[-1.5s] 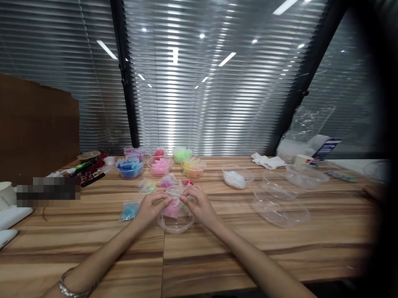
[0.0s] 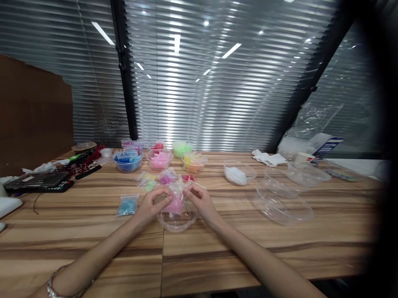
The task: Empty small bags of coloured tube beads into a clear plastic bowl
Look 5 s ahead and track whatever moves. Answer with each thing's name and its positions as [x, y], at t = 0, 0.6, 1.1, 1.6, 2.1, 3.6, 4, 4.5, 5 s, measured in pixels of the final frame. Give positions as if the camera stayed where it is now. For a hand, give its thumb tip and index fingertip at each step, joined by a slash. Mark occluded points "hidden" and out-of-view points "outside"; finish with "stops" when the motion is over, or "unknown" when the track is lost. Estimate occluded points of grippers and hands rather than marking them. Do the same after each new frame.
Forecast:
small clear bag of pink tube beads: [175, 202] [176, 205] [176, 206] [176, 207] [177, 206] [179, 209] [179, 208] [184, 208] [185, 208]
left hand: [172, 196]/[172, 197] [174, 197]/[173, 198] [175, 199]/[176, 198] [174, 197]/[175, 199] [174, 196]/[174, 198] [175, 202]/[175, 189] [175, 203]/[178, 189] [177, 217]/[179, 188] [177, 220]/[179, 187]

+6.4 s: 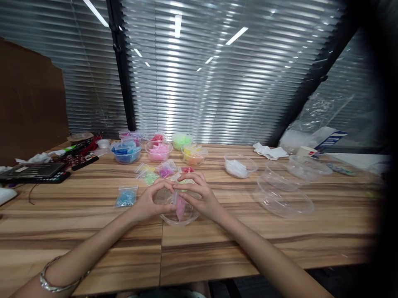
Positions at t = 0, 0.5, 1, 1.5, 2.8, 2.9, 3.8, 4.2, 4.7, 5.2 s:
left hand: [175, 208]/[173, 195] [175, 212]/[173, 199] [175, 214]/[175, 201] [176, 215]/[175, 202] [175, 215]/[176, 200] [175, 216]/[176, 200] [176, 216]/[177, 200] [175, 217]/[176, 199] [175, 214]/[176, 198] [173, 200]/[179, 196]
right hand: [181, 193]/[174, 187] [180, 195]/[175, 190] [180, 195]/[180, 194] [179, 197]/[177, 196] [181, 201]/[176, 200] [180, 202]/[177, 201] [178, 207]/[178, 204] [179, 206]/[177, 204] [178, 206]/[178, 206] [179, 200]/[175, 202]

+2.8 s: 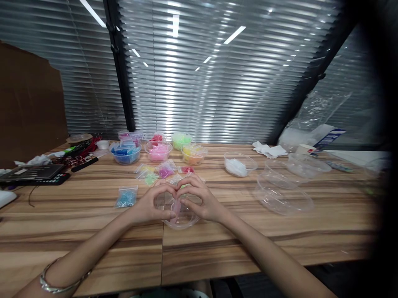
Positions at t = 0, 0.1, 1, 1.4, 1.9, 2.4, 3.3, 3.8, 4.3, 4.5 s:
left hand: [176, 215]/[177, 199] [176, 215]/[177, 199] [176, 216]/[177, 200] [176, 216]/[176, 199] [176, 214]/[176, 198] [174, 200]/[179, 196] stops

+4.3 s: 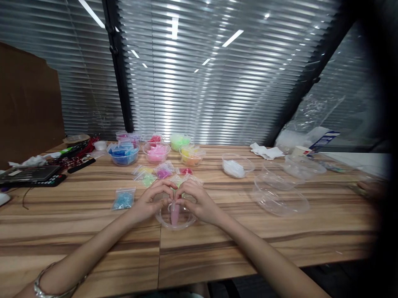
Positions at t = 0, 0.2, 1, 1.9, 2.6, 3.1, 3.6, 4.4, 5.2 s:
small clear bag of pink tube beads: [175, 213] [175, 213] [175, 212] [175, 211] [175, 210] [178, 209] [178, 207] [173, 203] [172, 199]
left hand: [173, 199]/[174, 200] [174, 200]/[175, 201] [173, 200]/[172, 201] [174, 205]/[171, 197] [172, 199]/[173, 189] [172, 200]/[175, 189] [172, 200]/[175, 190] [171, 197]/[175, 188] [175, 205]/[176, 188]
right hand: [175, 201]/[177, 202] [175, 200]/[176, 201] [173, 212]/[176, 204] [176, 205]/[182, 207] [175, 202]/[180, 202] [176, 198]/[180, 196] [178, 197]/[181, 192] [177, 196]/[181, 195] [178, 193]/[182, 194]

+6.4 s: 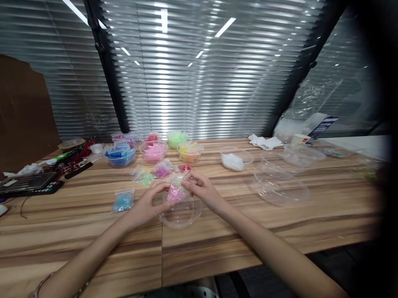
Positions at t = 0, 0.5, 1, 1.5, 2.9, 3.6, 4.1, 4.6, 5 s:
small clear bag of pink tube beads: [177, 193] [179, 191] [178, 191] [181, 187] [177, 199] [177, 197] [176, 203] stops
left hand: [174, 200]/[175, 188] [175, 200]/[176, 188] [173, 199]/[175, 190] [174, 203]/[175, 186] [173, 198]/[177, 190] [170, 190]/[170, 195] [171, 193]/[169, 199] stops
right hand: [181, 181]/[182, 185] [183, 181]/[183, 183] [183, 182]/[184, 186] [186, 179]/[185, 181] [177, 191]/[183, 194] [180, 186]/[181, 189] [178, 190]/[180, 194] stops

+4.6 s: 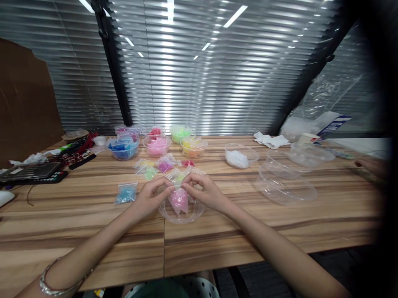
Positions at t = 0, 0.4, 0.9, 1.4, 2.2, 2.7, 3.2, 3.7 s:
small clear bag of pink tube beads: [179, 199] [179, 200] [180, 205] [182, 206] [183, 209] [182, 203] stops
left hand: [174, 187]/[172, 194] [174, 188]/[173, 194] [177, 192]/[177, 196] [175, 190]/[173, 194] [178, 194]/[177, 195] [176, 192]/[178, 193] [175, 189]/[175, 194] [173, 190]/[165, 197]
right hand: [181, 185]/[184, 188] [182, 186]/[184, 189] [179, 192]/[179, 193] [180, 190]/[182, 193] [180, 193]/[178, 194] [181, 188]/[180, 189] [182, 185]/[179, 177] [184, 184]/[180, 179]

